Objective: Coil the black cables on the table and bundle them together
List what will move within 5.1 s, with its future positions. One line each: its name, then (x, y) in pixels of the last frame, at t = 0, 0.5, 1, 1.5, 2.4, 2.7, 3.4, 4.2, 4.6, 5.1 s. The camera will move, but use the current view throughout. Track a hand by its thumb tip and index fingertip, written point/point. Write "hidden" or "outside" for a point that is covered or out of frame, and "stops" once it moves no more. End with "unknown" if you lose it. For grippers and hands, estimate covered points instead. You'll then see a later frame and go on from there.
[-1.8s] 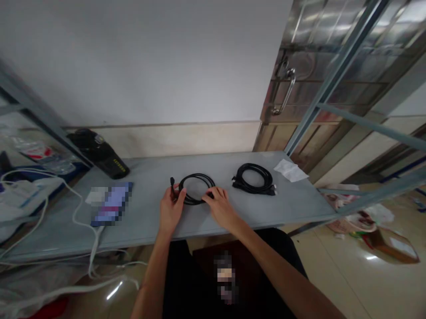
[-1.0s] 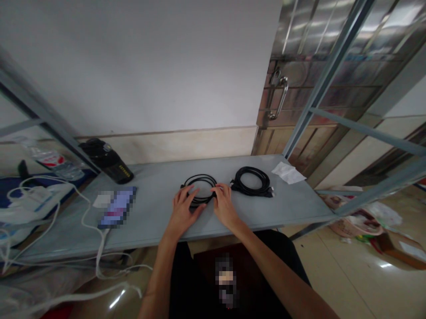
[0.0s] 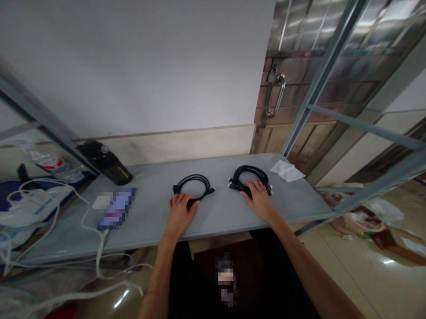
black cable: (251, 179) (251, 178) (258, 164) (257, 166) (292, 140) (320, 119) (297, 160) (281, 201) (224, 236) (206, 231)
left hand: (197, 201)/(194, 201) (197, 202)/(194, 201) (197, 202)/(194, 202) (196, 202)/(194, 202) (196, 202)/(194, 201) (199, 202)/(195, 195) (242, 257)/(242, 254) (153, 237)/(149, 236) (194, 230)/(204, 220) (197, 211)/(203, 213)
right hand: (241, 192)/(242, 185) (246, 188)/(247, 188) (261, 167)/(261, 170) (259, 159)/(257, 163) unknown

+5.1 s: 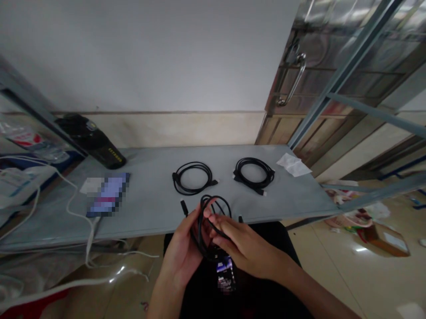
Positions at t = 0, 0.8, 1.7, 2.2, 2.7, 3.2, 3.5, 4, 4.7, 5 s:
black cable: (212, 226) (191, 171) (192, 172) (189, 174) (195, 174) (194, 170) stops
left hand: (204, 205)/(209, 206) (185, 162)/(187, 163) (186, 165)/(173, 154) (182, 169)/(177, 160) (197, 176)/(195, 168) (202, 181)/(195, 179) (202, 180)/(194, 176) (186, 167)/(183, 170) (232, 198)/(235, 195) (228, 194)/(228, 191)
right hand: (213, 243)/(204, 230) (197, 187)/(199, 189) (199, 187)/(201, 183) (199, 187)/(199, 178) (200, 189)/(202, 181) (200, 181)/(200, 171) (218, 177)/(220, 164) (250, 186)/(252, 186) (259, 180)/(257, 183) (256, 182)/(254, 184)

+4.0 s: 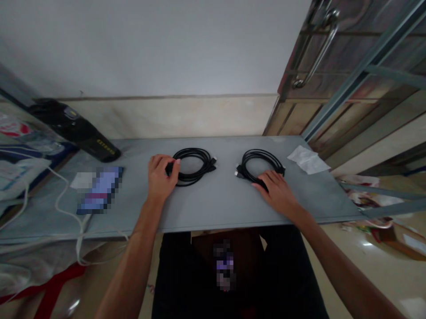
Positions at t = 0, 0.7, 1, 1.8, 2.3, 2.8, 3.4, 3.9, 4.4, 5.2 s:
black cable: (262, 167) (266, 163) (266, 166) (308, 136) (211, 196) (217, 188) (215, 176) (282, 140) (311, 149) (221, 174)
left hand: (180, 162)/(177, 166) (232, 200)/(235, 196) (228, 195)/(228, 191) (227, 194)/(223, 190) (221, 190)/(221, 187) (220, 191)/(220, 185) (215, 188)/(215, 182) (197, 178)/(208, 180) (198, 179)/(208, 181) (207, 181)/(207, 183)
right hand: (254, 185)/(257, 184) (265, 178)/(262, 181) (262, 181)/(260, 183) (338, 139)/(311, 153) (215, 215)/(212, 212) (217, 210)/(215, 210) (219, 185)/(213, 184) unknown

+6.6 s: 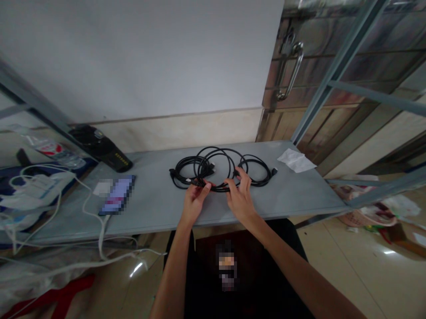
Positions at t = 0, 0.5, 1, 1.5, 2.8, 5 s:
black cable: (218, 169) (191, 168) stops
black cable: (256, 171) (256, 171) (256, 171) (256, 171) (263, 171) (300, 170)
left hand: (211, 184)/(210, 185) (188, 177)/(190, 183) (189, 180)/(187, 185) (191, 180)/(186, 182) (197, 179)/(202, 184) (205, 183)/(209, 191)
right hand: (232, 189)/(223, 182) (221, 193)/(217, 183) (220, 195)/(216, 188) (226, 189)/(224, 183) (255, 184)/(258, 185) unknown

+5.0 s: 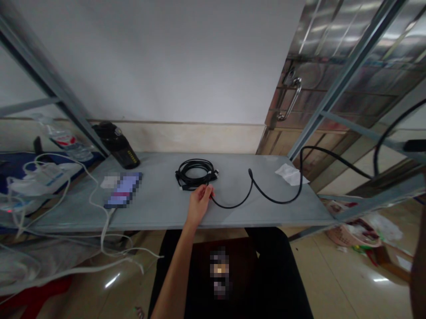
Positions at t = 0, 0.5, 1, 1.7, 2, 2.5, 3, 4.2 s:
black cable: (296, 182) (232, 183) (228, 183) (224, 183) (226, 181) (221, 183) (208, 151) (208, 169)
left hand: (212, 185)/(214, 194) (212, 185)/(212, 196) (213, 184)/(212, 195) (217, 187)/(211, 194) (218, 188)/(213, 192) (211, 186)/(210, 189) (207, 184)/(210, 188) (201, 163)/(199, 160)

